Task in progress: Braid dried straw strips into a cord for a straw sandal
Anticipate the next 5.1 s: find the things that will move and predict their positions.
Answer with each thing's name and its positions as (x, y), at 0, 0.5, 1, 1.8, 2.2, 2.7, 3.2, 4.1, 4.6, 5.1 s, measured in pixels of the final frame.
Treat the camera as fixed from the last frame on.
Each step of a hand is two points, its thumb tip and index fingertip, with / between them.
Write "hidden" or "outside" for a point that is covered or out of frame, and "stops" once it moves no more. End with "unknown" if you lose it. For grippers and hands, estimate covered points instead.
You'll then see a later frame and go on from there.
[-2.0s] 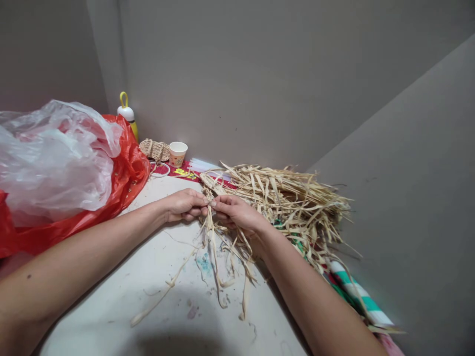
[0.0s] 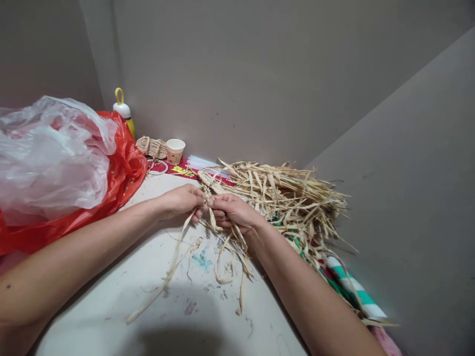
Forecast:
dried straw strip: hidden hidden hidden hidden hidden (252, 184) (264, 189) (238, 221) (226, 218) (228, 223)
left hand: (208, 205)/(209, 211) (205, 206)/(199, 211) (206, 205)/(202, 211) (213, 200)/(203, 205) (211, 201)/(207, 207) (209, 206)/(208, 210) (211, 207)/(208, 211) (210, 205)/(208, 209) (210, 201)/(210, 206) (212, 199)/(205, 205)
right hand: (207, 204)/(211, 209) (204, 210)/(212, 216) (210, 212)/(216, 220) (206, 212)/(207, 220) (198, 240)/(205, 244) (256, 182)/(257, 176) (275, 169)/(270, 162) (242, 219)/(238, 221) (213, 205)/(220, 210) (210, 200)/(217, 208)

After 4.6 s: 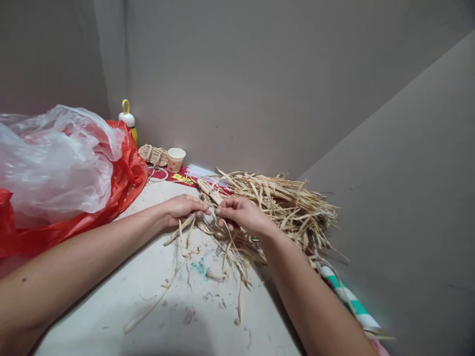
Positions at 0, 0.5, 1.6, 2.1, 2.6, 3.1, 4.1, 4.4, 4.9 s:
left hand: (211, 208)/(210, 213) (213, 206)/(206, 212) (213, 208)/(205, 215) (213, 209)/(204, 217) (212, 207)/(204, 214) (210, 210)/(203, 218) (203, 212)/(200, 217) (194, 218)/(194, 220) (204, 238)/(199, 248)
right hand: (214, 213)/(220, 217) (211, 207)/(218, 215) (207, 215)/(207, 210) (208, 214)/(211, 221) (209, 207)/(218, 220) (207, 208)/(217, 218) (206, 208)/(219, 215) (203, 208)/(216, 217) (203, 209)/(207, 216)

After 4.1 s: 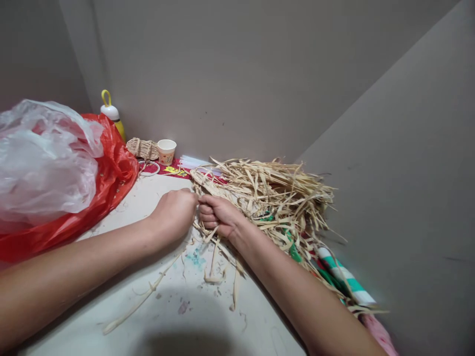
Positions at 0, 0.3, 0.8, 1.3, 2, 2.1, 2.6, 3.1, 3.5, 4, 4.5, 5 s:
left hand: (193, 204)/(191, 209) (185, 211)/(186, 212) (192, 231)/(188, 241) (197, 203)/(195, 212) (196, 207)/(190, 210) (197, 207)/(189, 211) (197, 206)/(194, 215) (198, 207)/(190, 212) (196, 199)/(191, 203) (197, 206)/(194, 213) (190, 211)/(195, 219) (190, 211)/(194, 185)
right hand: (197, 200)/(210, 206) (192, 200)/(207, 208) (192, 201)/(198, 208) (195, 203)/(201, 209) (197, 209)/(201, 216) (198, 209)/(203, 215) (194, 209)/(194, 217) (192, 215)/(194, 226) (208, 194)/(213, 211) (193, 202)/(198, 214) (194, 209)/(196, 216) (192, 206)/(207, 212)

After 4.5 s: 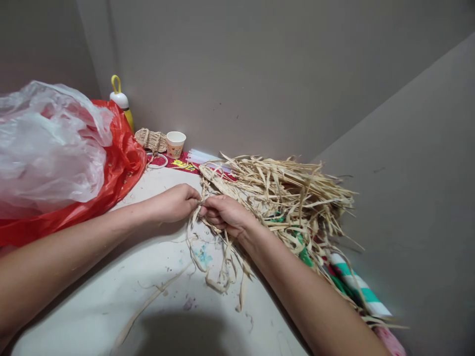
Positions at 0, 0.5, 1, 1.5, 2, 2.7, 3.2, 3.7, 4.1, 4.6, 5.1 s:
left hand: (199, 206)/(202, 215) (198, 206)/(203, 179) (209, 207)/(213, 190) (204, 202)/(202, 211) (200, 205)/(200, 216) (202, 204)/(199, 214) (204, 205)/(196, 210) (203, 198)/(199, 203) (206, 202)/(201, 210) (199, 209)/(199, 217) (199, 216)/(206, 220)
right hand: (202, 205)/(204, 212) (200, 201)/(216, 208) (201, 204)/(212, 209) (202, 204)/(203, 210) (199, 212)/(205, 218) (202, 206)/(205, 214) (199, 214)/(200, 223) (211, 187)/(214, 201) (198, 198)/(204, 213) (200, 206)/(205, 213) (198, 207)/(210, 215)

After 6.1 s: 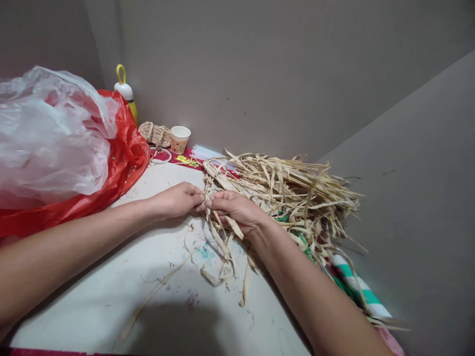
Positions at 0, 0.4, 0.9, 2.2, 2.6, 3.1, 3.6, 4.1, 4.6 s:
braided straw cord: (207, 200) (206, 202) (205, 202) (206, 197) (202, 194) stops
dried straw strip: hidden hidden hidden hidden (234, 222) (244, 218) (235, 218) (263, 194) (222, 221)
left hand: (207, 202)/(203, 212) (205, 205)/(200, 213) (210, 204)/(202, 210) (211, 199)/(202, 201) (205, 197)/(201, 200) (201, 196)/(197, 197) (202, 194)/(192, 195) (200, 196)/(191, 196) (203, 198)/(198, 200)
right hand: (205, 208)/(206, 211) (203, 211)/(208, 216) (210, 209)/(215, 216) (251, 191)/(258, 207) (238, 208)/(241, 213) (254, 202)/(252, 207) (242, 214)/(234, 214) (268, 180)/(268, 189) (218, 208)/(230, 222)

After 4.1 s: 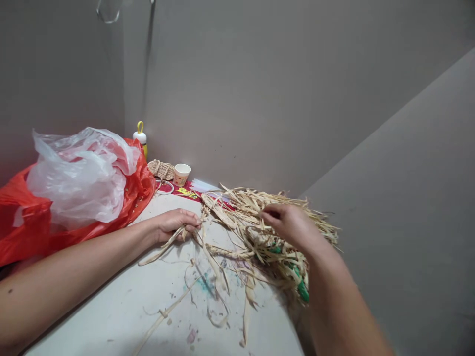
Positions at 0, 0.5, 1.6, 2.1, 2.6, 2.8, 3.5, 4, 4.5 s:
dried straw strip: (257, 226) (223, 250) (226, 256) (226, 255) hidden hidden hidden hidden hidden
left hand: (203, 225)/(195, 226) (206, 228)/(201, 229) (208, 225)/(202, 230) (210, 223)/(199, 231) (209, 226)/(199, 232) (208, 229)/(204, 235) (212, 230)/(211, 239) (204, 234)/(200, 245) (201, 253)/(203, 256)
right hand: (259, 214)/(261, 221) (218, 237)/(230, 251) (209, 227)/(214, 231) (208, 232)/(213, 235) (213, 218)/(212, 220) (202, 232)/(209, 222) (207, 228)/(213, 242) (205, 232)/(214, 241) (202, 232)/(216, 240)

